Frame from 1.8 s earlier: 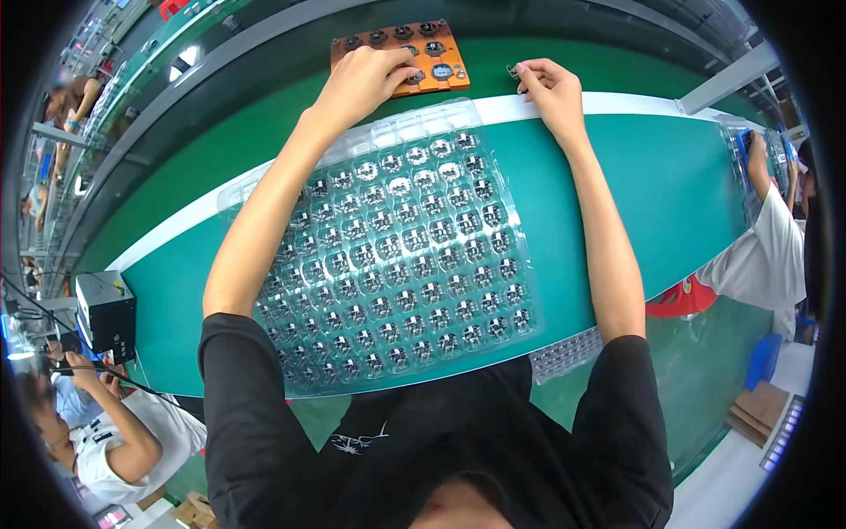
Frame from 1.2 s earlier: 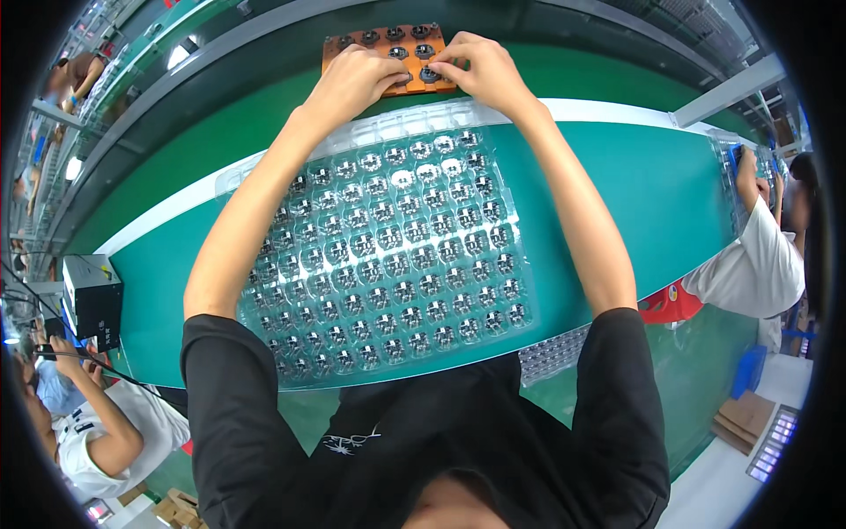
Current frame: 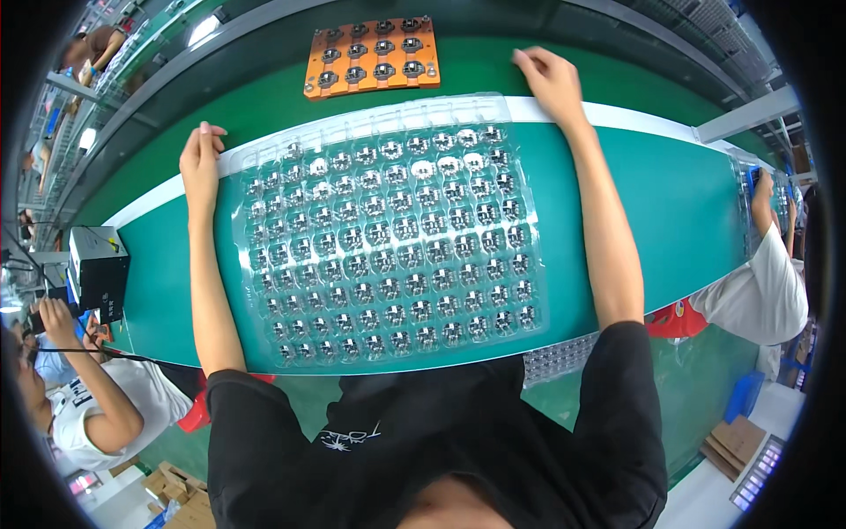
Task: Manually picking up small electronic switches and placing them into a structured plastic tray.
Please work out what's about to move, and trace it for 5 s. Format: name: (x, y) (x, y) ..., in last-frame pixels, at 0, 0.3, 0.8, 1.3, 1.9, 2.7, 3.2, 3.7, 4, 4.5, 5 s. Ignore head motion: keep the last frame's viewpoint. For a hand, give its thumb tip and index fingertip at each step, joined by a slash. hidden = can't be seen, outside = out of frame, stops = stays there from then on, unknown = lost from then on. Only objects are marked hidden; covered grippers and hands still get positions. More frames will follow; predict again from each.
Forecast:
left hand: (204, 124)/(221, 136) (217, 134)/(228, 149) (225, 129)/(231, 142) (236, 129)/(234, 129) (220, 131)/(220, 128) (225, 127)/(220, 127) (219, 131)/(213, 123) (205, 140)/(201, 129) (228, 130)/(219, 121) (234, 129)/(227, 144) (232, 135)/(228, 147)
right hand: (514, 56)/(517, 56) (525, 66)/(527, 66) (524, 68)/(525, 65) (556, 65)/(566, 67) (546, 60)/(558, 67) (548, 62)/(562, 69) (563, 56)/(574, 64) (522, 67)/(532, 74) (540, 66)/(553, 75) (554, 60)/(567, 69) (557, 62)/(563, 64)

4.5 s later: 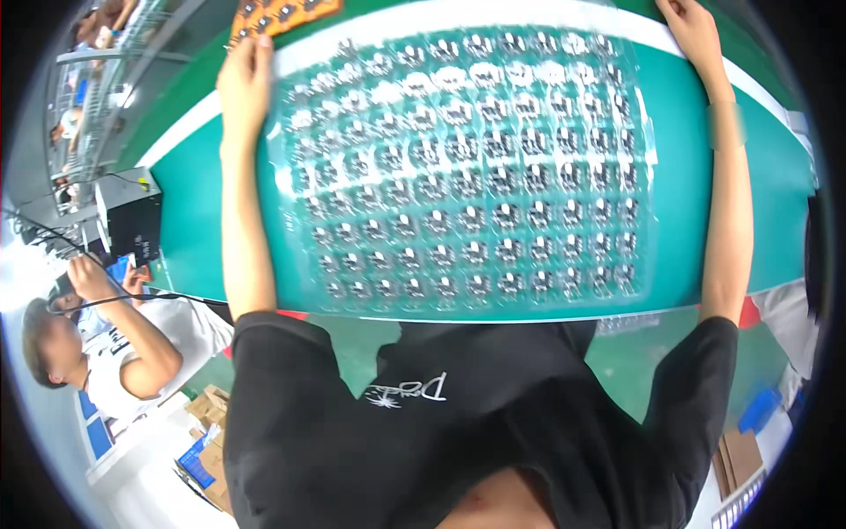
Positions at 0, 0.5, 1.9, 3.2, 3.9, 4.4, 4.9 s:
left hand: (264, 38)/(259, 57) (262, 45)/(259, 60) (249, 41)/(244, 45) (245, 44)/(241, 48) (249, 45)/(243, 52) (253, 41)/(248, 46) (245, 47)/(238, 45)

